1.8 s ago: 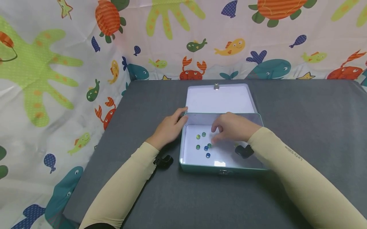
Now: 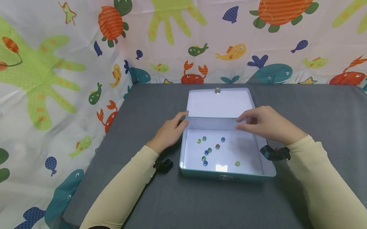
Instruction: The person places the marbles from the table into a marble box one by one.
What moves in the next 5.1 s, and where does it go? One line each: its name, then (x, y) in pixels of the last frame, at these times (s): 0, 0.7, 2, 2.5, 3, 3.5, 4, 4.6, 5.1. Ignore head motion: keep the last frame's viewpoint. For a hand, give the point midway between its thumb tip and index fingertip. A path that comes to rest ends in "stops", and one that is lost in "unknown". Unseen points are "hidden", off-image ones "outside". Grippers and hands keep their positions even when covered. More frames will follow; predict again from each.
red glass marble: hidden hidden (277, 151) (277, 151) (277, 152) (276, 150) (275, 140) (273, 130) (269, 125)
right hand: (237, 127) (249, 129) (271, 136) (281, 149) (278, 152) (277, 150) (276, 141) (274, 132) (271, 128)

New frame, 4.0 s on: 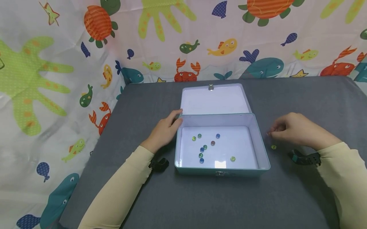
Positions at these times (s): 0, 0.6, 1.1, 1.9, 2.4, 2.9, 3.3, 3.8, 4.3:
red glass marble: (268, 134) (266, 123) (261, 118) (247, 117) (240, 117) (226, 114) (217, 114) (207, 118) (207, 125)
right hand: (270, 135) (267, 125) (263, 121) (250, 120) (242, 120) (230, 117) (221, 117) (212, 121) (212, 128)

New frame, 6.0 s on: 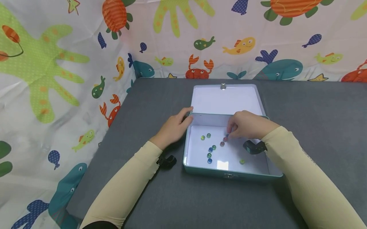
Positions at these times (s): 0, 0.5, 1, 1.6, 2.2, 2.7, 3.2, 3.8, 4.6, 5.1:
red glass marble: (225, 139) (223, 150) stops
right hand: (230, 136) (230, 135) (229, 135) (233, 132) (255, 123) (265, 125) (281, 127) (285, 146) (284, 153) (284, 149)

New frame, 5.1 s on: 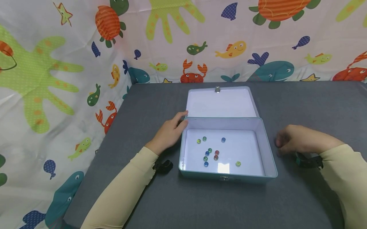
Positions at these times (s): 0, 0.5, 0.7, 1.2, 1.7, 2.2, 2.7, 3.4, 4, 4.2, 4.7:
yellow-green glass marble: (279, 150) (278, 144) (279, 145) (275, 136) (270, 126) (268, 120) (266, 117) (244, 115) (222, 122) (219, 125) (216, 131)
right hand: (277, 149) (278, 147) (279, 147) (276, 138) (269, 129) (268, 122) (265, 120) (242, 119) (222, 125) (219, 127) (216, 133)

